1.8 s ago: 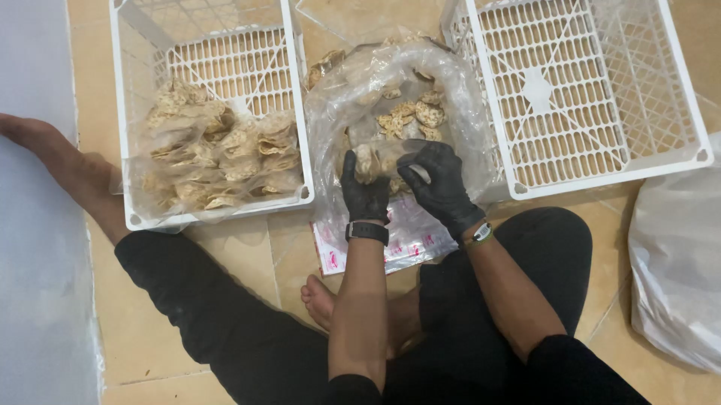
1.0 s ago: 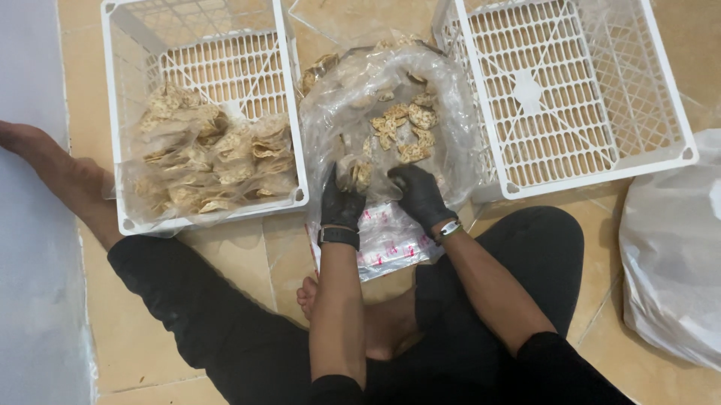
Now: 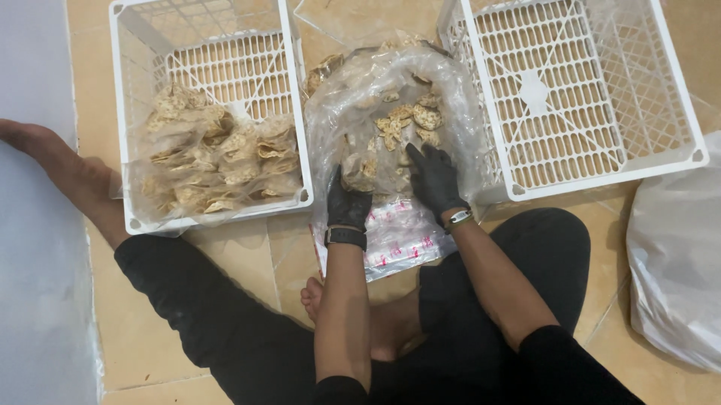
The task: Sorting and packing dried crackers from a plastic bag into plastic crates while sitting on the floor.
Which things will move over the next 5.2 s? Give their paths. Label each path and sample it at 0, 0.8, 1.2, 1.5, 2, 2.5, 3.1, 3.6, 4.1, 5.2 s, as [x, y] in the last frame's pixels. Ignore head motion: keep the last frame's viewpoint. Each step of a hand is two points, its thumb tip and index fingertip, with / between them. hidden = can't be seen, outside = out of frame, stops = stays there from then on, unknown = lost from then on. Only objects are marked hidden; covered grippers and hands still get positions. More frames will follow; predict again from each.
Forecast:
small clear bag of crackers: [363, 170] [367, 172] [364, 167] [370, 162] [357, 151] [359, 162] [365, 162] stops
left hand: [337, 157]/[353, 151] [337, 157]/[352, 150] [336, 157]/[352, 148] [344, 154]/[362, 146] [344, 158]/[352, 161] [348, 167]/[352, 164] [351, 157]/[356, 159] [352, 157]/[356, 157] [353, 168]/[351, 165] [356, 169]/[351, 160]
right hand: [412, 175]/[405, 145] [406, 163]/[415, 162] [413, 162]/[422, 138] [398, 162]/[401, 154] [405, 208]/[409, 156] [406, 177]/[410, 168] [405, 186]/[397, 163] [389, 174]/[400, 168] [401, 174]/[405, 147] [408, 135]/[408, 118]

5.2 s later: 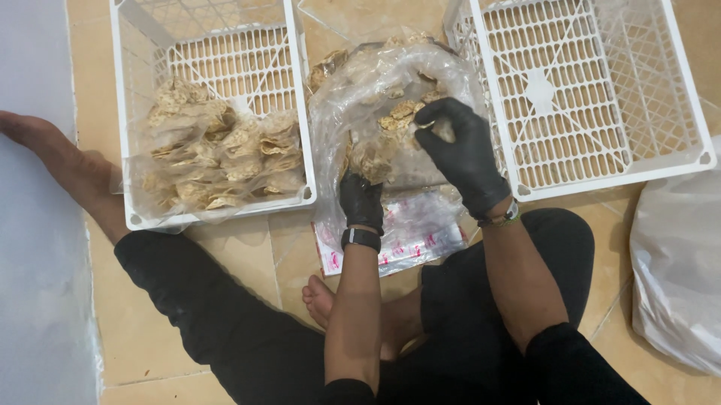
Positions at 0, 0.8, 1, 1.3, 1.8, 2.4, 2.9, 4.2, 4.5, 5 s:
small clear bag of crackers: [371, 161] [372, 158] [372, 158] [372, 158] [378, 157] [364, 152] [372, 153] [373, 160] [373, 157] [404, 166]
pale cracker piece: hidden [424, 125] [405, 135] [394, 137] hidden hidden hidden hidden hidden hidden
left hand: [360, 167]/[355, 157] [363, 163]/[353, 152] [362, 163]/[353, 151] [364, 167]/[355, 154] [364, 168]/[359, 162] [362, 172]/[360, 170] [363, 168]/[360, 161] [368, 177]/[364, 166] [367, 180]/[365, 165] [405, 195]/[394, 172]
right hand: [415, 134]/[416, 117] [401, 130]/[419, 112] [391, 143]/[394, 126] [390, 142]/[389, 119] [397, 164]/[401, 135] [416, 182]/[415, 173] [391, 187]/[389, 174] [402, 143]/[402, 138] [403, 133]/[419, 128] [408, 190]/[408, 126]

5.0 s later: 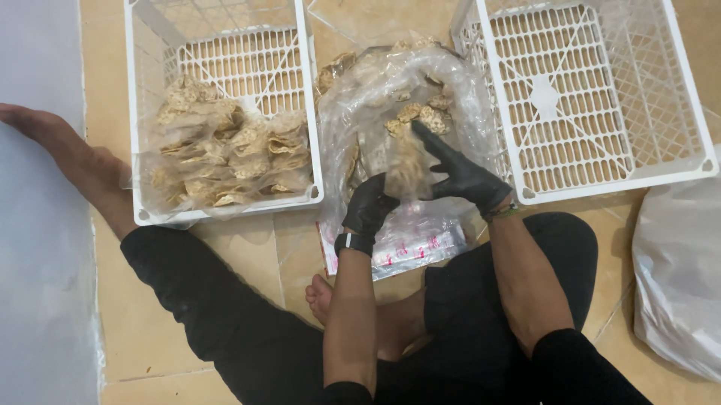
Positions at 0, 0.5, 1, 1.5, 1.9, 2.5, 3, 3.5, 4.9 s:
small clear bag of crackers: [407, 169] [409, 169] [394, 168] [398, 167] [396, 181] [397, 180] [370, 138] [271, 93] [264, 118]
left hand: [407, 197]/[396, 174] [412, 172]/[404, 137] [374, 147]/[386, 149] [392, 157]/[384, 151] [386, 165]/[382, 165] [374, 155]/[371, 145] [326, 120]/[310, 101] [252, 166]/[241, 121] [257, 159]/[239, 141]
right hand: [411, 192]/[412, 128] [428, 151]/[421, 138] [405, 161]/[415, 137] [419, 141]/[414, 134] [403, 178]/[410, 164] [415, 153]/[416, 131] [335, 168]/[336, 127] [233, 95]/[227, 77] [273, 129]/[240, 94]

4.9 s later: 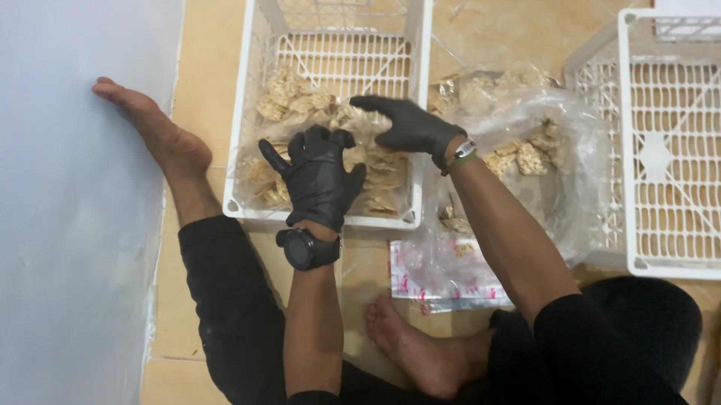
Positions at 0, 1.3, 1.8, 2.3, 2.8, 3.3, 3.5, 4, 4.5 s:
small empty clear plastic bag: hidden hidden hidden hidden hidden [483, 257] [489, 256] [506, 252] [517, 230]
left hand: [361, 171]/[349, 150] [502, 266]/[479, 230] [450, 226]/[463, 224] [464, 235]/[464, 221] [483, 256]/[474, 230] [480, 253]/[474, 230] [481, 255]/[475, 231] [481, 260]/[475, 234] [514, 239]/[497, 222]
right hand: [381, 142]/[355, 101] [505, 256]/[495, 249] [494, 252]/[484, 241] [485, 243]/[474, 235] [472, 255]/[478, 248] [484, 250]/[490, 246] [491, 244]/[496, 240] [530, 220]/[539, 217] [530, 229]/[532, 223]

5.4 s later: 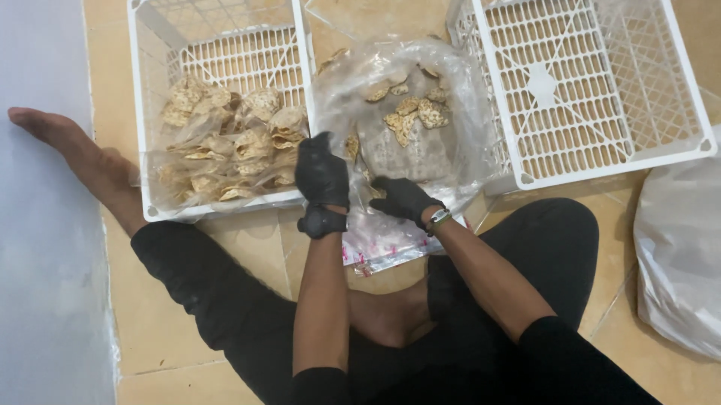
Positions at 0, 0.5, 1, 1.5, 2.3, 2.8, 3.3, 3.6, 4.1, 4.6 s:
small empty clear plastic bag: [336, 152] [346, 135] [353, 145] [373, 171] [358, 160] [367, 173] [367, 167] [374, 170] [376, 175] [380, 177]
left hand: [325, 149]/[331, 135] [327, 156]/[326, 140] [333, 159]/[333, 139] [362, 176]/[362, 152] [351, 167]/[347, 157] [365, 180]/[354, 160] [360, 179]/[352, 157] [356, 176]/[364, 160] [372, 186]/[369, 162] [367, 184]/[372, 164]
right hand: [369, 203]/[372, 184] [352, 151]/[363, 133] [339, 152]/[349, 130] [346, 144]/[358, 124] [365, 158]/[359, 135] [325, 164]/[327, 133] [347, 150]/[354, 119] [376, 138]/[389, 110] [338, 139]/[344, 112] [334, 154]/[339, 126]

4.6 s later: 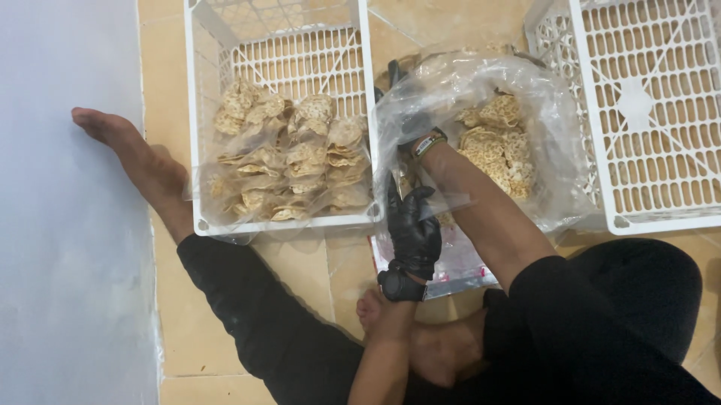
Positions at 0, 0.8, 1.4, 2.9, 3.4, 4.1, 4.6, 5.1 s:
small empty clear plastic bag: [439, 204] [435, 199] [423, 205] [427, 201] [426, 208] [423, 201] stops
handful of round crackers: hidden hidden hidden hidden [441, 136] [466, 135] stops
left hand: [424, 210]/[432, 190] [427, 203]/[410, 183] [406, 212]/[416, 192] [408, 214]/[417, 191] [415, 224]/[418, 196] [416, 219]/[407, 192] [415, 229]/[417, 200] [416, 221]/[416, 194]
right hand: [383, 167]/[392, 138] [386, 168]/[395, 136] [437, 162]/[444, 132] [394, 150]/[395, 144] [429, 127]/[449, 110] [395, 201]/[387, 174] [408, 179]/[414, 148] [414, 155]/[425, 125]

